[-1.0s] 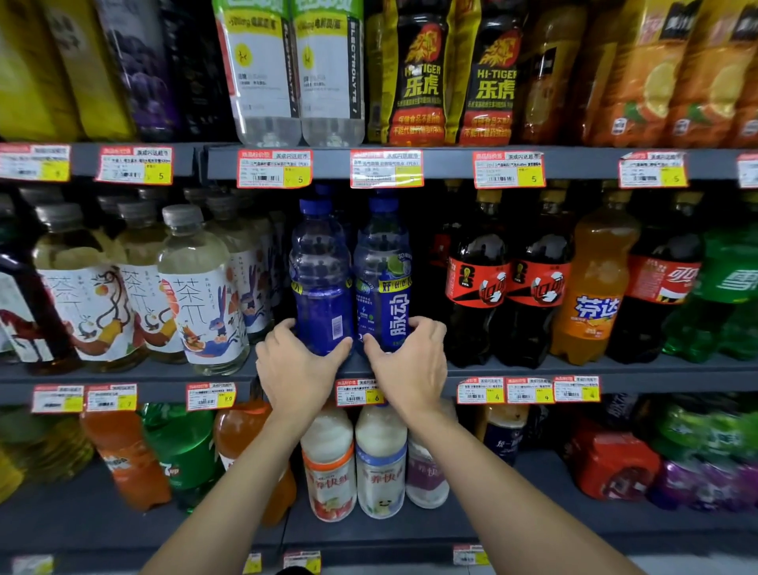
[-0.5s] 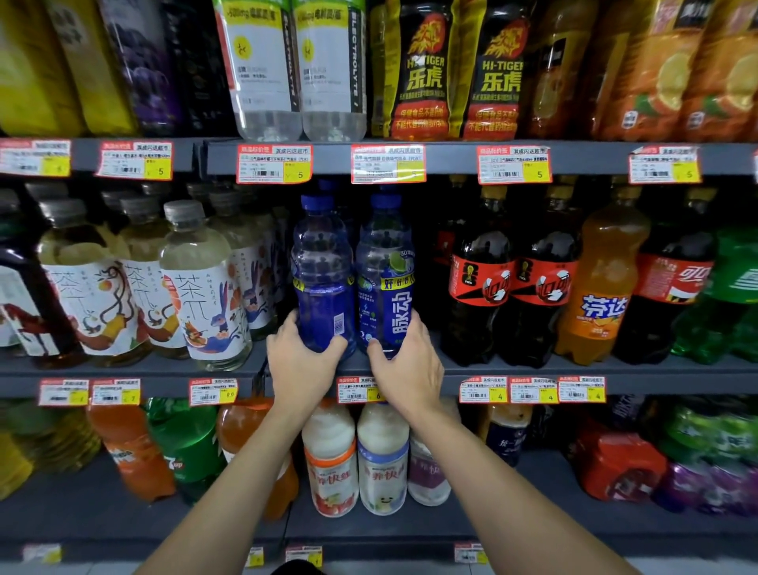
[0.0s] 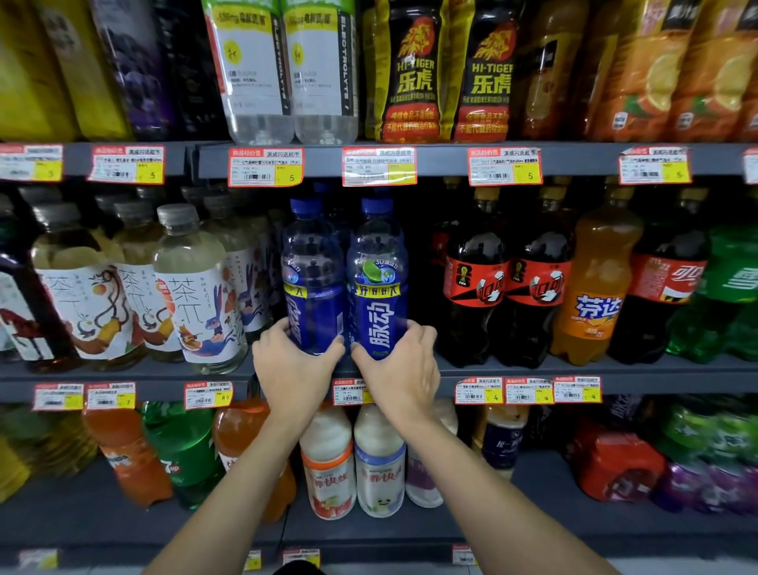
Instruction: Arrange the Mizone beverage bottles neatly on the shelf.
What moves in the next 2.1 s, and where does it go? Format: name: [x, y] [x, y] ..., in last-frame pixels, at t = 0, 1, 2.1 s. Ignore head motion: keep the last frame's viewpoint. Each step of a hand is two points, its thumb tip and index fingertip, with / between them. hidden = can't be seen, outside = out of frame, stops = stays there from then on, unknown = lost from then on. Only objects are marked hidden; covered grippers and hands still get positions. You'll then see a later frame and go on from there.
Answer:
left hand: [344, 336]/[307, 326] [333, 341]/[303, 318] [337, 368]/[295, 312]
right hand: [351, 342]/[399, 326] [383, 344]/[399, 321] [377, 363]/[408, 315]

